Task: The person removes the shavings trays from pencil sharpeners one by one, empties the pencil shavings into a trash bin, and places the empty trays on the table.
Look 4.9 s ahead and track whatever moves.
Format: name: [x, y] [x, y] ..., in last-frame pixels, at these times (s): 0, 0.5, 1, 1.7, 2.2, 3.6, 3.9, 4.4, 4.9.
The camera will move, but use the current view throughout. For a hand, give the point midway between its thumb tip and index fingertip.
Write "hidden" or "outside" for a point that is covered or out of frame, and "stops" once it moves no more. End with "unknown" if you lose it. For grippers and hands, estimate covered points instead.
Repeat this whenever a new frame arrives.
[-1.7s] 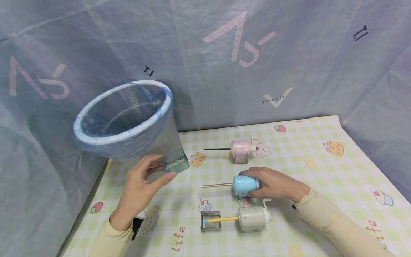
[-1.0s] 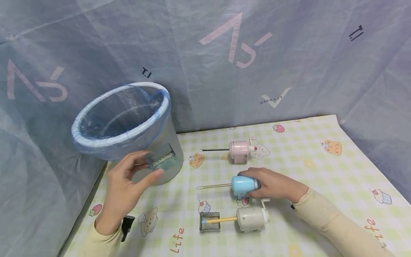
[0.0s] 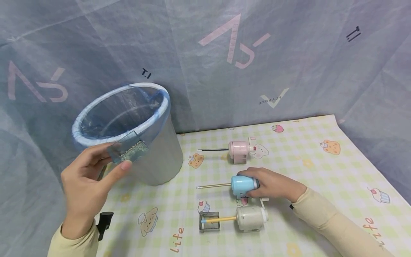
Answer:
translucent blue shavings tray: [128, 148] [116, 142] [120, 126] [110, 118] [107, 116] [101, 115] [100, 114] [100, 114] [107, 112]
left hand: [122, 155] [106, 145] [113, 130] [101, 121] [96, 121] [92, 120] [91, 122] [91, 121] [97, 120]

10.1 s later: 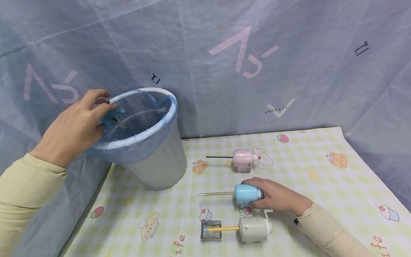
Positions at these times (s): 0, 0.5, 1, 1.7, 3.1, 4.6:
translucent blue shavings tray: [113, 116] [109, 110] [120, 110] hidden [114, 118] [114, 112]
left hand: [106, 118] [107, 116] [110, 117] [109, 112] [106, 127] [107, 121]

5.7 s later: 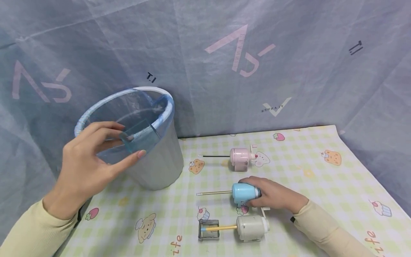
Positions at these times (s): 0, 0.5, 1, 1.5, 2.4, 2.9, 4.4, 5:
translucent blue shavings tray: [140, 141] [153, 149] [168, 163] [174, 172] [184, 188] [190, 196] [205, 199] [206, 199]
left hand: [131, 148] [148, 162] [162, 173] [172, 180] [180, 196] [186, 202] [202, 202] [202, 202]

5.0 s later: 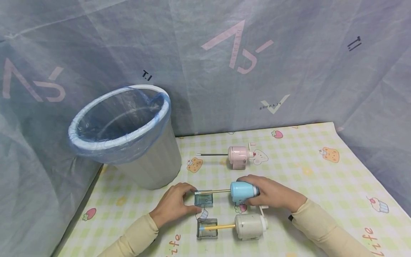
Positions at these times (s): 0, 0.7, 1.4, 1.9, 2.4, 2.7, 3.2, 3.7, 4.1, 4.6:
left hand: [200, 201] [201, 201] [199, 202] [196, 196] [194, 181] [198, 174] [200, 168] [200, 166] [203, 169] [203, 171]
right hand: [241, 194] [241, 194] [241, 194] [240, 190] [248, 166] [245, 154] [237, 152] stops

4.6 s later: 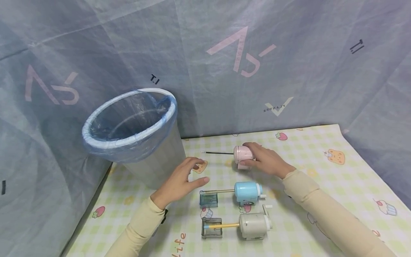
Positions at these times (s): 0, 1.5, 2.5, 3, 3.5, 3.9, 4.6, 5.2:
pink sharpener with black pencil: [244, 156] [247, 162] [242, 168] [241, 169] [241, 171] [242, 171] [244, 171] [247, 169]
clear pinkish shavings tray: hidden [236, 173] [231, 180] [230, 180] [229, 180] stops
left hand: [208, 171] [225, 175] [235, 174] [237, 175] [235, 175] [232, 178] [228, 177] [224, 176]
right hand: [243, 154] [245, 163] [239, 168] [238, 170] [238, 171] [239, 171] [241, 170] [243, 169]

